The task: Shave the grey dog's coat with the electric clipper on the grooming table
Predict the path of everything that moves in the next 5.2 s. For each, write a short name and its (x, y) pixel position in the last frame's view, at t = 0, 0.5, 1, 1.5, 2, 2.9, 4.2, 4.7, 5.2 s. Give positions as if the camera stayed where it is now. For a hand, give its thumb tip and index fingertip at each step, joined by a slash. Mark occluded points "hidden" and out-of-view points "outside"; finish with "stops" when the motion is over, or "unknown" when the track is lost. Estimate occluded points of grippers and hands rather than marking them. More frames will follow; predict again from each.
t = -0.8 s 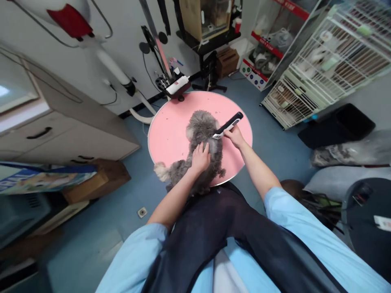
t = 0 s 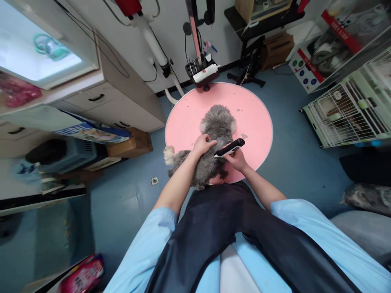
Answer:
black and white electric clipper: (230, 148) (235, 138) (234, 134) (221, 150) (229, 147) (242, 136) (227, 170) (227, 166) (227, 170)
left hand: (216, 141)/(210, 141) (216, 141)/(209, 142) (218, 140)/(210, 142) (217, 139)/(210, 142) (217, 143)/(210, 140) (217, 141)/(210, 139) (215, 146)/(210, 138) (216, 144)/(211, 135) (217, 141)/(212, 133)
right hand: (223, 150)/(226, 145) (224, 144)/(230, 140) (224, 141)/(231, 136) (213, 156)/(218, 149) (221, 152)/(225, 148) (232, 140)/(234, 136) (217, 172)/(220, 168) (216, 165)/(220, 163) (218, 168)/(222, 165)

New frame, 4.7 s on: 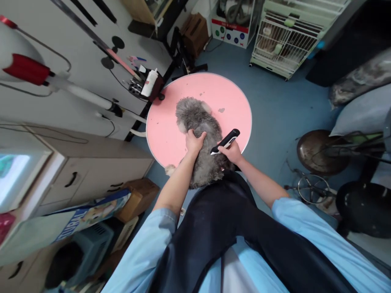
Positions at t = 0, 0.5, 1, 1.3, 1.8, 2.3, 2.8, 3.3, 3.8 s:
black and white electric clipper: (225, 142) (229, 144) (227, 164) (229, 146) (206, 122) (208, 128) (208, 143) (215, 139) (218, 141)
left hand: (204, 133)/(194, 130) (203, 130)/(194, 128) (204, 130)/(195, 127) (206, 154)/(196, 143) (215, 170)/(203, 159) stops
right hand: (217, 148)/(219, 144) (220, 148)/(221, 144) (216, 172)/(219, 166) (221, 149)/(224, 146) (204, 128)/(206, 117) (205, 133)/(206, 123) (205, 147)/(207, 137) (211, 145)/(215, 136) (214, 147)/(218, 138)

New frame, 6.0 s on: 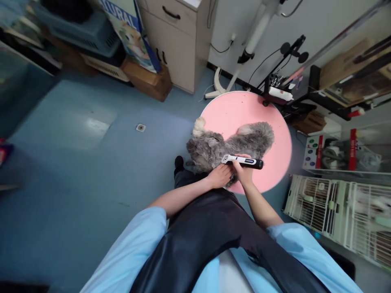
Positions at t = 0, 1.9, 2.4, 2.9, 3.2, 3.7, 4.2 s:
black and white electric clipper: (243, 161) (207, 172) (204, 168) (200, 164) (235, 161) (244, 165) (250, 190)
right hand: (234, 159)/(239, 155) (216, 167)/(217, 157) unknown

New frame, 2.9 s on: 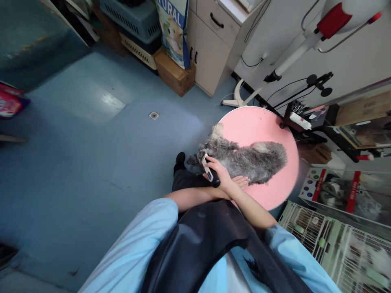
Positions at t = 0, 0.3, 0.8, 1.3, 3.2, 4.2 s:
black and white electric clipper: (210, 169) (247, 175) (254, 182) (253, 208) (245, 215) (249, 212)
grey dog: hidden (239, 163) (241, 162) (245, 165) (292, 179) (297, 185)
right hand: (206, 176)/(205, 169) (236, 176)/(244, 172) (250, 181)/(254, 177) (256, 211)/(254, 206) (244, 200)/(251, 205) (247, 195)/(257, 201)

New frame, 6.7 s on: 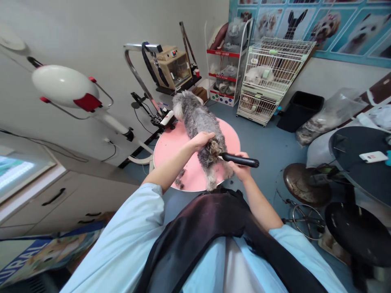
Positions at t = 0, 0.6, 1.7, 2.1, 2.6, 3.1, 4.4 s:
black and white electric clipper: (239, 160) (238, 158) (229, 131) (231, 128) (234, 129) (232, 155) (228, 160)
grey dog: (201, 126) (202, 124) (207, 124) (208, 122) (208, 120) (210, 123) (208, 124)
left hand: (217, 135)/(214, 140) (210, 129)/(210, 137) (201, 139)/(204, 148) (204, 140)/(208, 148) (205, 139)/(208, 147) (207, 138)/(208, 147) (209, 135)/(212, 143)
right hand: (225, 162)/(231, 156) (230, 162)/(231, 153) (223, 135)/(221, 134) (224, 130)/(222, 131) (227, 133)/(225, 132) (224, 156)/(225, 150) (220, 159)/(225, 155)

